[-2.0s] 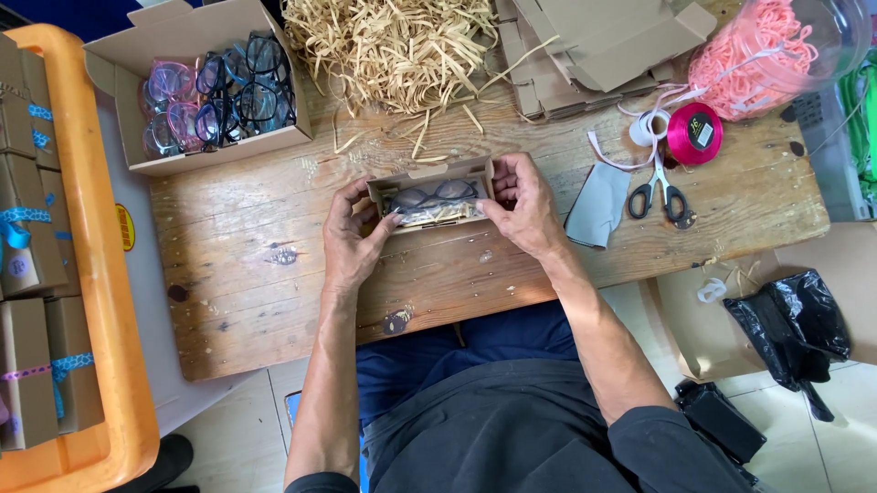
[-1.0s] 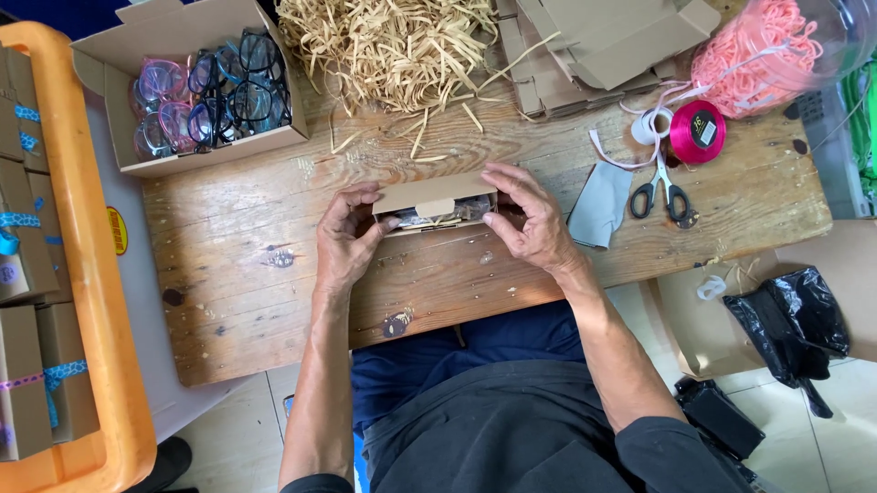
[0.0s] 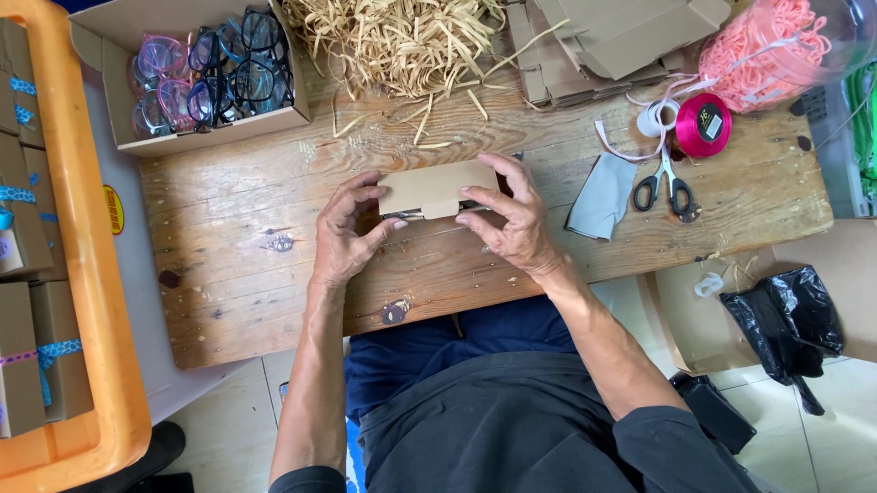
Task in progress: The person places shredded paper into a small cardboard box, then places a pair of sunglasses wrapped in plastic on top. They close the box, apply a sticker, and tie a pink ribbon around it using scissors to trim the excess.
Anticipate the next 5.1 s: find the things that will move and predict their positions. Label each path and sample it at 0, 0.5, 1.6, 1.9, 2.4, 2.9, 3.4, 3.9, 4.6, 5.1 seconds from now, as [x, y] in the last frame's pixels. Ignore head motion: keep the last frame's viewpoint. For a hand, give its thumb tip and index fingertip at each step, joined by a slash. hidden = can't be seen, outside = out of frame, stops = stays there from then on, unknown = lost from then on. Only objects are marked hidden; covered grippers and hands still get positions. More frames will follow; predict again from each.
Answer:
small brown cardboard box: [438, 189] [432, 190] [435, 190] [435, 190] [436, 191] [436, 191] [418, 105] [438, 184] [451, 194] [443, 196]
light grey cleaning cloth: [602, 197] [602, 197] [602, 197] [602, 197] [602, 197] [602, 197] [602, 197] [602, 197] [530, 162] [487, 159]
left hand: [406, 221]/[386, 189] [405, 222]/[385, 190] [401, 222]/[383, 191] [402, 220]/[386, 193] [410, 219]/[396, 205] [413, 218]/[395, 204] [401, 131]/[383, 124] [421, 211]/[395, 194] [428, 231]/[399, 208] [426, 230]/[373, 188]
right hand: [458, 212]/[461, 191] [444, 207]/[446, 202] [440, 213]/[447, 213] [449, 214]/[449, 216] [441, 240]/[448, 212] [455, 207]/[468, 177] [446, 112]/[452, 83] [454, 220]/[470, 175] [534, 191]/[527, 180] [421, 229]/[458, 170]

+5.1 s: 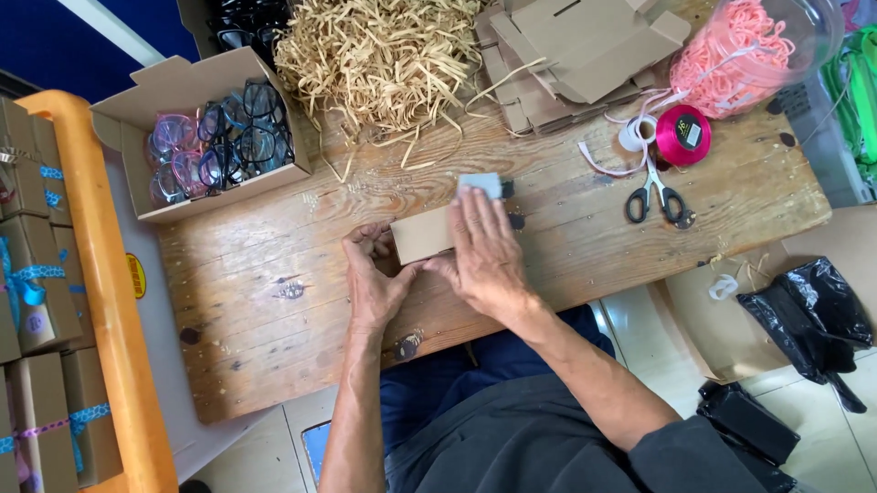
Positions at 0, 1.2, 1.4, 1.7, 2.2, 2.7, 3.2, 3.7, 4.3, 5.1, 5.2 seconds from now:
small brown cardboard box: [441, 230] [448, 225] [455, 232] [442, 223] [433, 217] [444, 207] [462, 211] [446, 212] [460, 223] [466, 227] [465, 229]
light grey cleaning cloth: [480, 190] [498, 202] [472, 176] [465, 228] [454, 218] [489, 188] [496, 159] [459, 189] [501, 186] stops
left hand: [429, 264]/[374, 229] [442, 266]/[410, 238] [468, 307]/[441, 255] [459, 286]/[441, 258] [421, 258]/[435, 220] [471, 244]/[442, 211] [462, 274]/[447, 220] [437, 279]/[464, 250] [481, 259]/[460, 195] [491, 250]/[470, 199] [490, 250]/[469, 199]
right hand: [423, 264]/[453, 204] [506, 226]/[505, 199] [485, 202]/[482, 172] [479, 263]/[468, 231] [464, 261]/[457, 226] [491, 233]/[496, 196] [485, 213]/[499, 176] [471, 255]/[464, 213] [496, 234]/[509, 204] [502, 248]/[506, 201] [502, 250]/[506, 203]

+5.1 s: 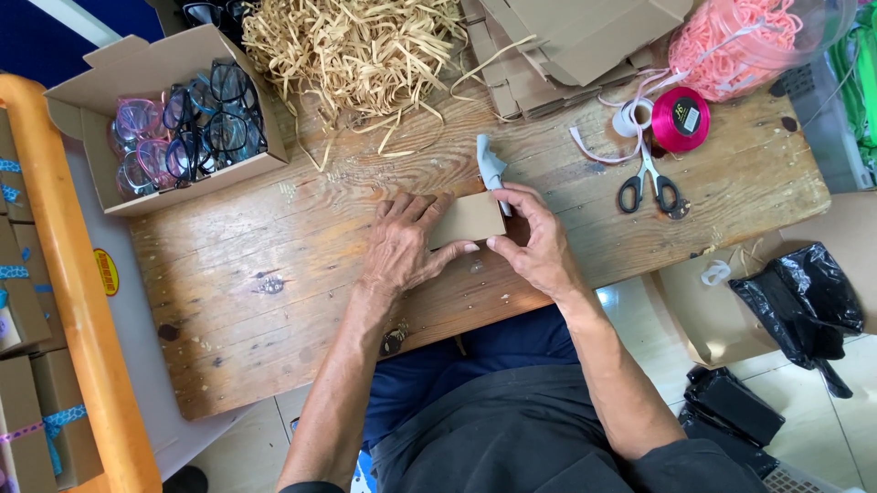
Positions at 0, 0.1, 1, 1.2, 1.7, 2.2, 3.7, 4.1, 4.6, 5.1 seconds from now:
light grey cleaning cloth: [491, 168] [490, 170] [516, 226] [507, 204] [396, 219] [427, 241] [546, 172] stops
white sticker roll: [632, 118] [632, 118] [632, 118] [632, 118] [632, 118] [632, 118] [632, 118] [632, 118] [650, 118] [648, 125]
magenta satin ribbon spool: [681, 119] [681, 119] [681, 119] [681, 119] [681, 119] [681, 119] [681, 119] [682, 123] [707, 120] [699, 119]
left hand: [475, 246]/[453, 192] [474, 247]/[452, 193] [466, 245]/[445, 194] [465, 251]/[434, 225] [426, 259]/[373, 218] [429, 258]/[407, 232] [434, 258]/[405, 231] stops
right hand: [488, 243]/[492, 194] [488, 244]/[492, 196] [507, 257]/[506, 241] [505, 237]/[500, 231] [401, 254]/[386, 238] [435, 274]/[435, 271] [550, 196]/[553, 184] [668, 151]/[688, 131] [645, 140]/[673, 125] [680, 122]/[705, 111]

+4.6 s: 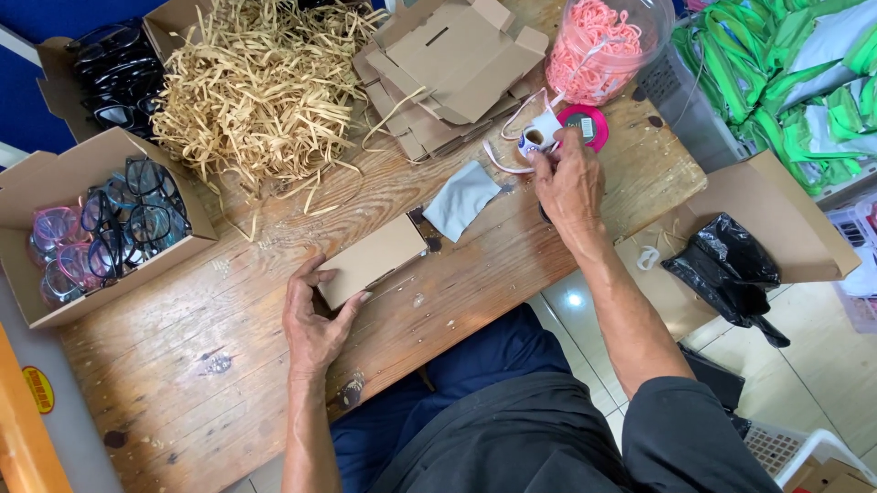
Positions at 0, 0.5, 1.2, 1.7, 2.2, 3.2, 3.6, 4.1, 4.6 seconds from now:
small brown cardboard box: [371, 262] [371, 261] [365, 257] [346, 249] stops
white sticker roll: [537, 136] [535, 142] [516, 134] [432, 247] [409, 277] [404, 279] [412, 281] [515, 145] [508, 150]
small round white sticker: hidden hidden hidden hidden hidden hidden [389, 285] [395, 295] [406, 296]
left hand: [368, 294]/[332, 275] [367, 294]/[331, 274] [361, 288]/[325, 272] [358, 289]/[303, 258] [416, 292]/[386, 261] [402, 294]/[397, 284] [382, 288]/[386, 282] [391, 293]/[384, 290] [398, 294]/[387, 298]
right hand: [535, 155]/[554, 138] [557, 135]/[572, 123] [514, 149]/[515, 137] [436, 263]/[438, 232] [419, 289]/[409, 268] [407, 288]/[404, 277] [418, 288]/[411, 283] [514, 153]/[507, 149] [489, 185]/[483, 184]

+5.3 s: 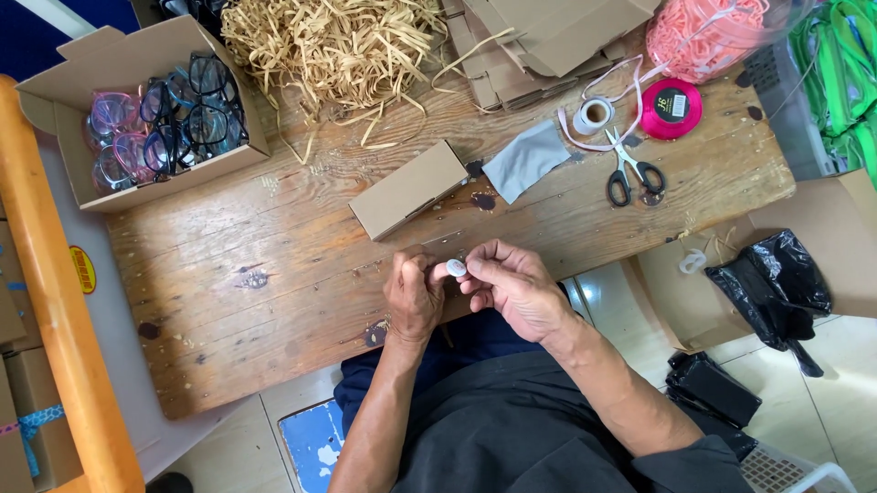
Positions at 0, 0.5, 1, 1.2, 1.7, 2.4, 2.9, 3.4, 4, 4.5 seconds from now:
small round white sticker: [455, 267] [472, 249] [433, 216] [398, 208] [377, 215] stops
left hand: [452, 269]/[431, 264] [463, 262]/[432, 261] [387, 233]/[374, 218] [381, 233]/[368, 219] [379, 236]/[358, 224] [379, 236]/[361, 224] [377, 235]/[372, 228] [380, 234]/[372, 230] [383, 235]/[354, 226] [385, 235]/[350, 222]
right hand: [472, 263]/[466, 261] [478, 250]/[479, 237] [437, 205]/[430, 188] [399, 197]/[388, 178] [376, 210]/[363, 192] [377, 213]/[363, 196] [375, 213]/[364, 202] [376, 199]/[392, 167] [361, 210]/[389, 180] [382, 193]/[384, 176]

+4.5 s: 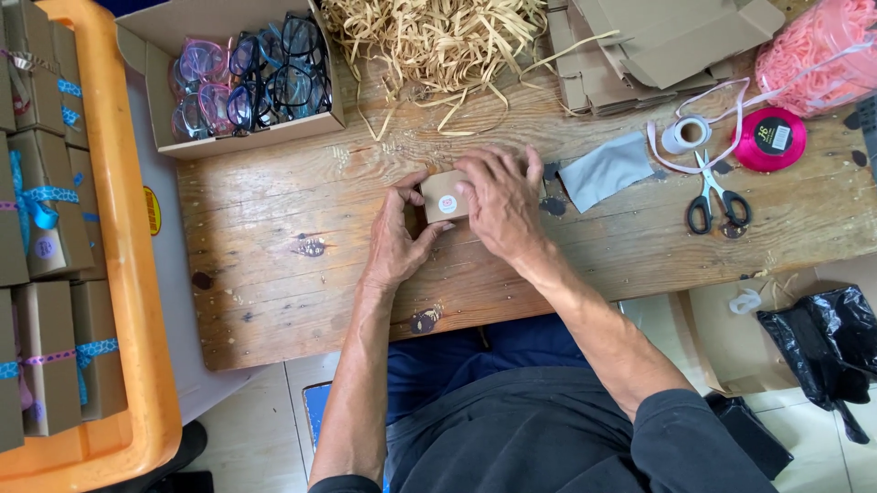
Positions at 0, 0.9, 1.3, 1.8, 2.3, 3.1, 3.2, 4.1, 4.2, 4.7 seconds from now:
small brown cardboard box: [477, 189] [482, 184] [480, 186] [479, 191] [478, 197] [481, 199] [481, 199] [481, 200] [482, 200] [489, 202]
left hand: [451, 224]/[419, 205] [452, 220]/[433, 205] [452, 220]/[439, 190] [470, 229]/[448, 168] [470, 231]/[454, 172] [481, 219]/[459, 175] [482, 221]/[460, 177] [486, 224]/[463, 178] stops
right hand: [456, 181]/[459, 164] [520, 201]/[542, 163] [532, 200]/[533, 175] [528, 205]/[535, 175] [533, 214]/[520, 159] [533, 219]/[531, 165] [531, 218]/[530, 162] [532, 221]/[527, 168] [533, 222]/[536, 167] [520, 214]/[520, 197]

